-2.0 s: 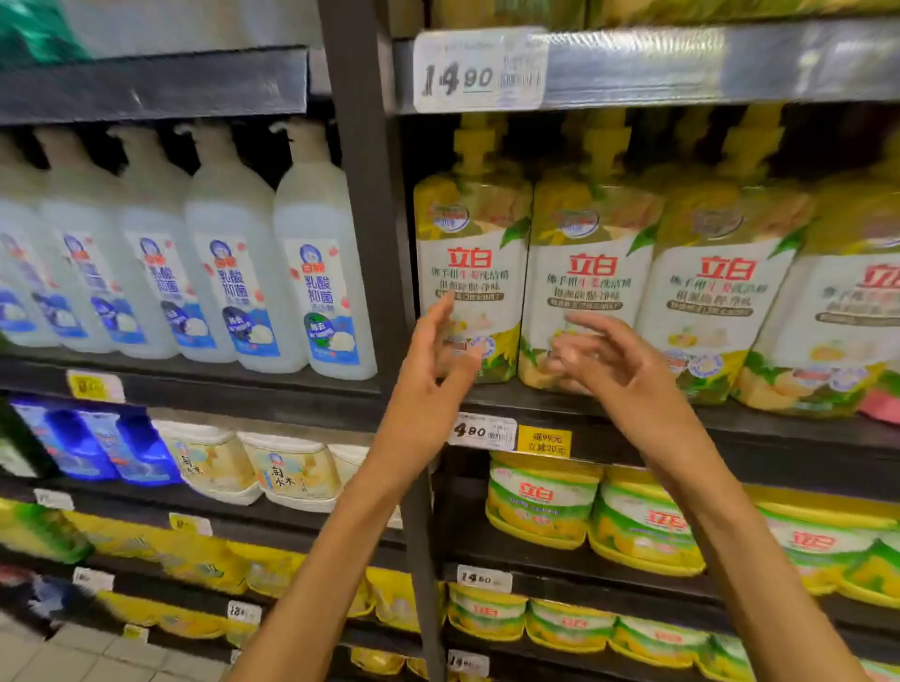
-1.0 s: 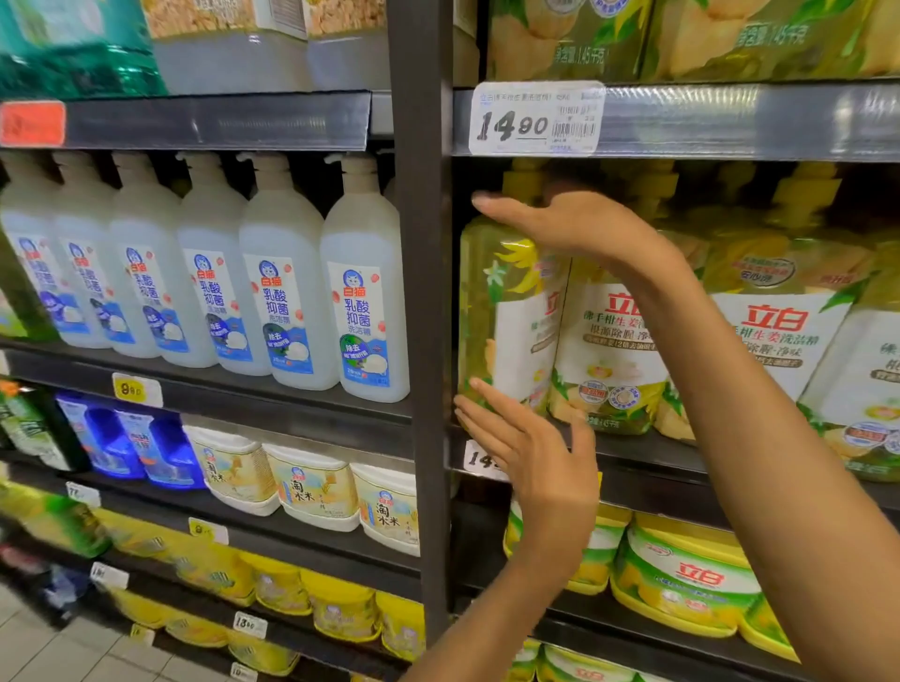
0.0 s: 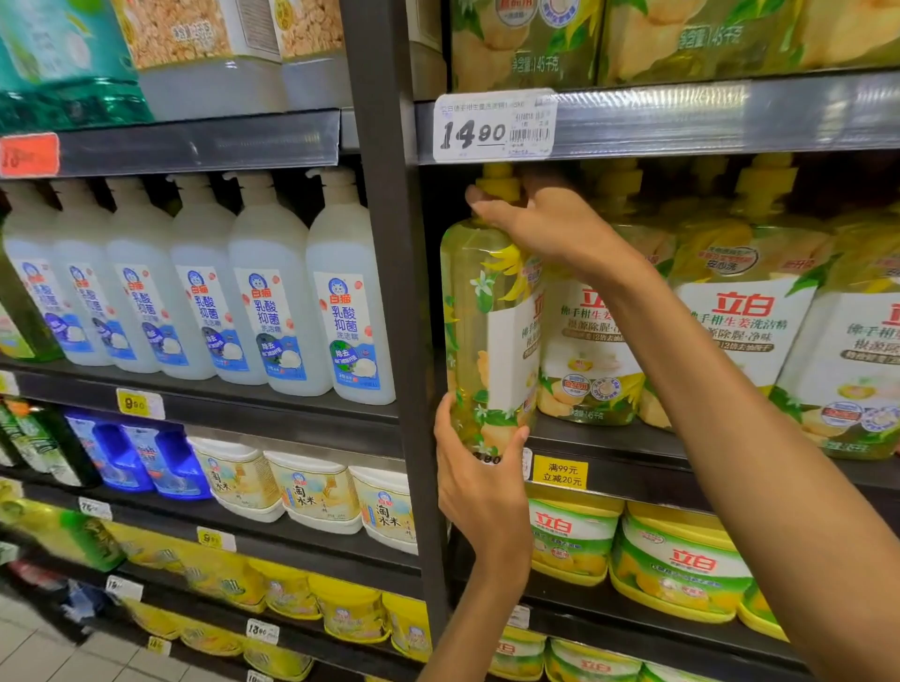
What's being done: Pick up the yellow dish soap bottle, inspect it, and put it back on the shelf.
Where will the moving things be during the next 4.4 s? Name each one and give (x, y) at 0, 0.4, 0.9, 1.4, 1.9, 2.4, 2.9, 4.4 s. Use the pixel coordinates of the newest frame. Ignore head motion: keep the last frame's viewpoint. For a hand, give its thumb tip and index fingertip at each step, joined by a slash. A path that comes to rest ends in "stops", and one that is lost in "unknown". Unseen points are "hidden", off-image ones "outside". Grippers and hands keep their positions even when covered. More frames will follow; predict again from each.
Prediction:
yellow dish soap pump bottle: (492, 332) (505, 337) (505, 328) (503, 324) (523, 386) (516, 420) (509, 420) (561, 427)
left hand: (527, 425)/(448, 392) (541, 438)/(456, 402) (547, 425)/(456, 369) (560, 412)/(485, 363) (552, 514)/(512, 443) (517, 514)/(531, 471) (458, 468)/(498, 450) (485, 469)/(515, 447)
right hand: (459, 191)/(477, 211) (483, 196)/(468, 213) (481, 194)/(474, 205) (470, 188)/(460, 220) (482, 225)/(501, 252) (472, 249)/(471, 266) (506, 303)/(493, 310) (642, 404)/(578, 304)

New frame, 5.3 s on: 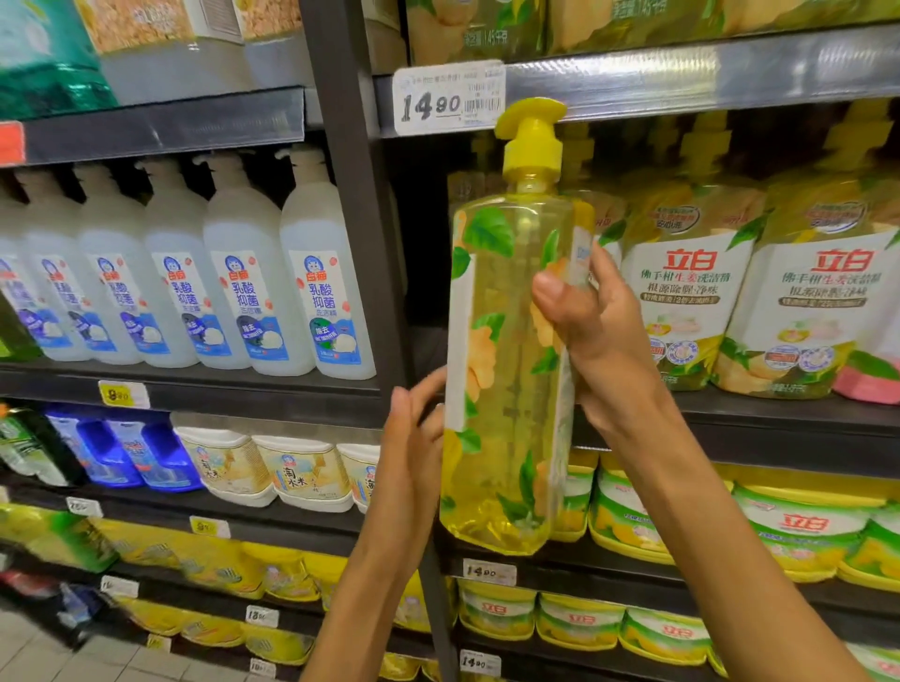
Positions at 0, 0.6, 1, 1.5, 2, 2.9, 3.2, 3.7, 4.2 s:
yellow dish soap pump bottle: (512, 359) (498, 376) (501, 372) (514, 388) (510, 401) (518, 392) (509, 382) (517, 398) (524, 375)
left hand: (433, 380)/(483, 373) (411, 403)/(480, 392) (444, 402)/(488, 377) (452, 400)/(514, 390) (450, 444)/(508, 468) (431, 380)/(514, 377) (464, 406)/(520, 395) (505, 482)/(474, 406) (524, 478)/(479, 417)
right hand: (531, 285)/(534, 238) (516, 275)/(496, 265) (530, 292)/(544, 243) (485, 316)/(540, 250) (540, 268)/(507, 282) (514, 300)/(491, 317) (503, 270)/(477, 280) (532, 322)/(514, 303) (531, 414)/(536, 255)

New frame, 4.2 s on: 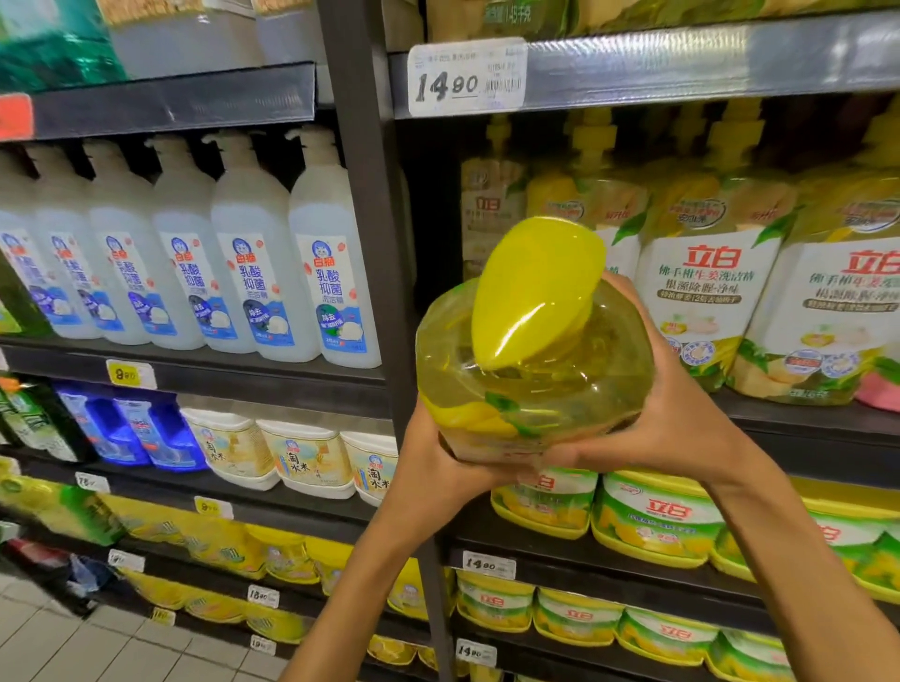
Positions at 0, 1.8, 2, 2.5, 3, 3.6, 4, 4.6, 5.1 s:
yellow dish soap pump bottle: (534, 373) (496, 376) (490, 352) (521, 338) (501, 355) (518, 303) (503, 285) (471, 275) (458, 273)
left hand: (530, 478)/(486, 413) (446, 452)/(468, 472) (425, 379)/(479, 367) (519, 442)/(516, 393) (541, 452)/(476, 386) (531, 391)/(441, 316) (524, 385)/(450, 299) (505, 356)/(431, 293) (484, 325)/(428, 289)
right hand: (541, 415)/(554, 247) (537, 240)/(558, 181) (520, 273)/(519, 214) (569, 263)/(523, 270) (547, 257)/(499, 270) (535, 220)/(560, 218) (504, 241)/(570, 204) (467, 258)/(531, 208) (465, 265)/(515, 222)

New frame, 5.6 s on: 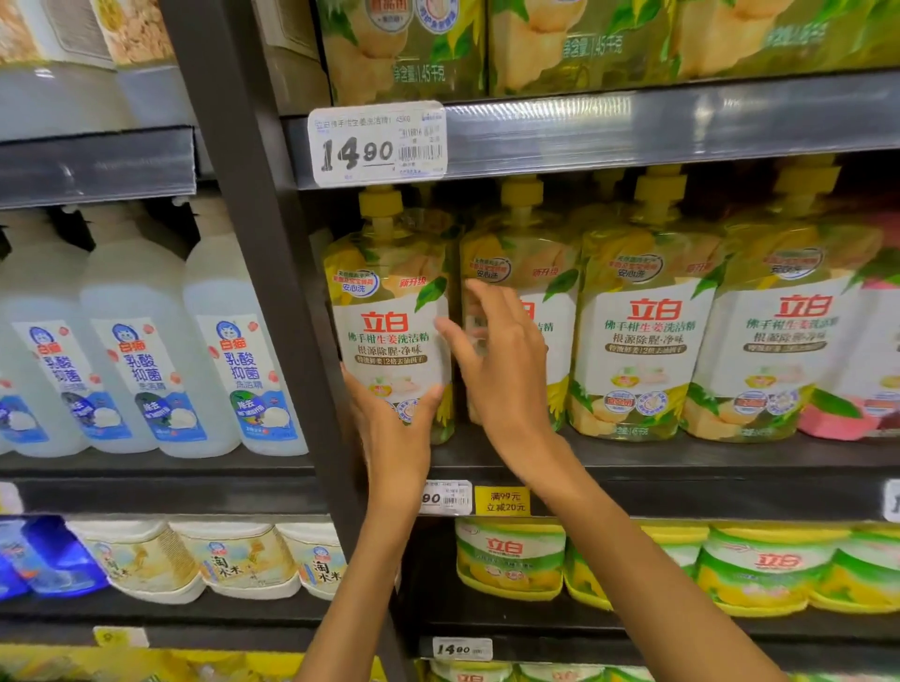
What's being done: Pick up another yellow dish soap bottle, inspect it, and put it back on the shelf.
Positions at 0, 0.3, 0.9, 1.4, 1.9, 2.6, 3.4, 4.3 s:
yellow dish soap pump bottle: (520, 321) (520, 323) (533, 365) (549, 386) (544, 480) (571, 510) (591, 519) (568, 495)
left hand: (437, 383)/(338, 357) (527, 390)/(470, 323) (528, 425)/(458, 388) (539, 428)/(483, 390) (508, 496)/(513, 464) (463, 508)/(540, 494) (481, 497)/(542, 478) (493, 490)/(542, 474)
right hand: (440, 312)/(466, 277) (503, 257)/(559, 280) (491, 301)/(560, 262) (530, 257)/(568, 259) (560, 326)/(537, 317) (638, 318)/(530, 328) (610, 312)/(553, 326) (580, 322)/(558, 314)

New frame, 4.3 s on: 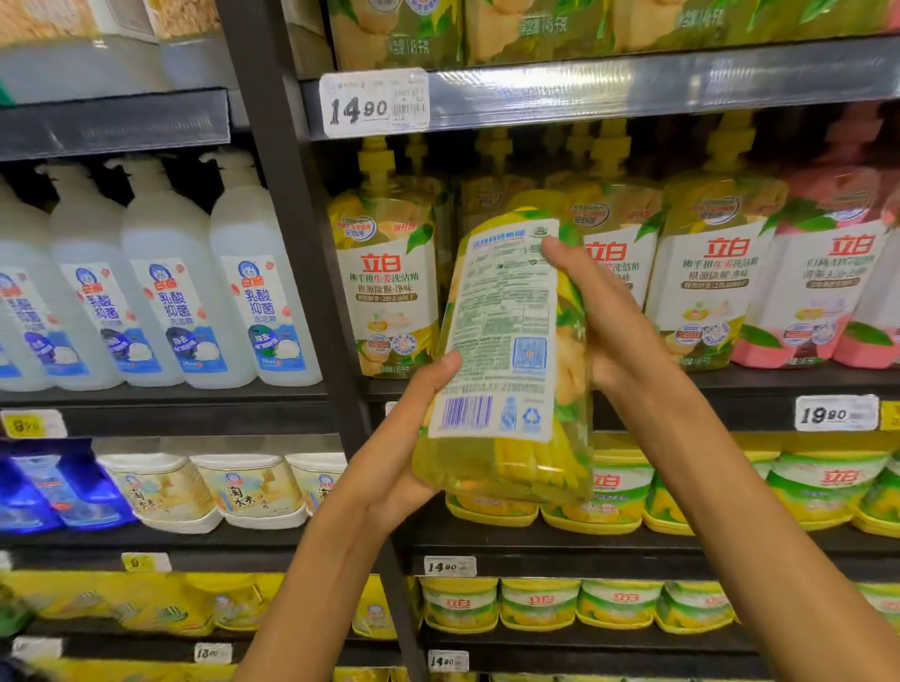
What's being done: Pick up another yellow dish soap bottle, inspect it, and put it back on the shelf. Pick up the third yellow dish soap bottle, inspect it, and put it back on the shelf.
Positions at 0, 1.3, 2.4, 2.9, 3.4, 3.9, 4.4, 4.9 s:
yellow dish soap pump bottle: (509, 345) (543, 368) (512, 301) (495, 288) (493, 281) (486, 269) stops
yellow dish soap pump bottle: (613, 264) (613, 264) (613, 264) (613, 264) (613, 264) (613, 264) (628, 252) (641, 264)
left hand: (462, 362)/(501, 357) (485, 368)/(534, 364) (515, 330)/(498, 315) (492, 330)/(473, 304) (525, 359)/(448, 297) (515, 347)/(445, 292) (615, 328)/(550, 288) (580, 315)/(539, 289)
right hand: (534, 247)/(521, 249) (602, 263)/(536, 263) (533, 196)/(534, 214) (519, 216)/(551, 195) (510, 222)/(547, 194) (505, 245)/(535, 224) (599, 222)/(659, 236) (632, 186)/(655, 204)

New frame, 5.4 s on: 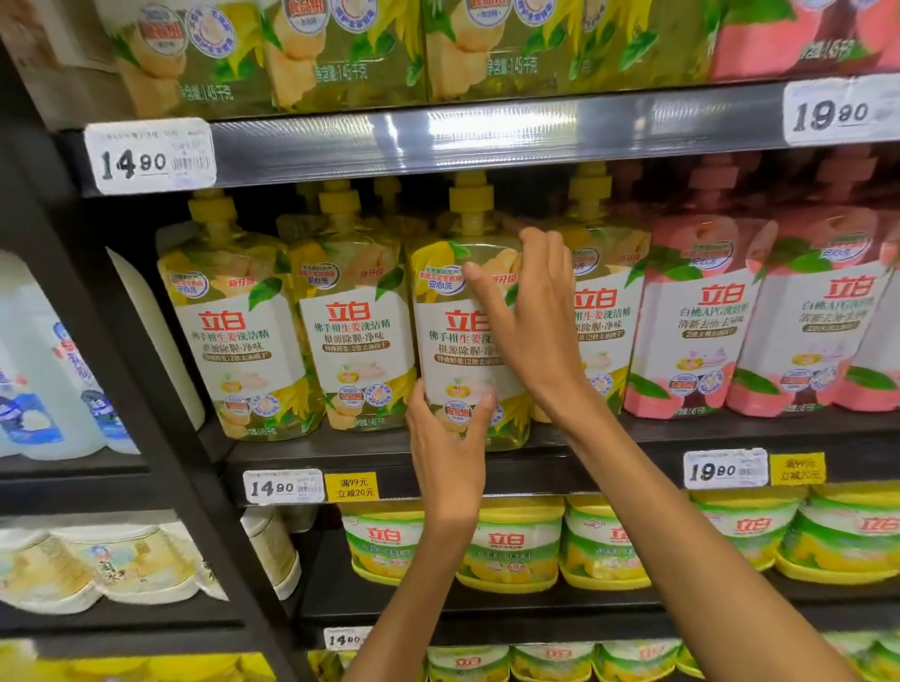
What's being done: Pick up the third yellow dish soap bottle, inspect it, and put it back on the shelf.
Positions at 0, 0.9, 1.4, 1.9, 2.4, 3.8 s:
yellow dish soap pump bottle: (471, 337) (488, 409) (477, 420) (486, 429) (484, 442) (492, 423)
left hand: (490, 393)/(428, 374) (503, 466)/(488, 434) (440, 426)/(480, 415) (419, 424)/(480, 421) (413, 461)/(481, 506) (446, 470)/(480, 437)
right hand: (466, 261)/(505, 246) (499, 293)/(532, 265) (505, 272)/(498, 275) (499, 277)/(478, 279) (519, 290)/(479, 308) (504, 334)/(504, 296)

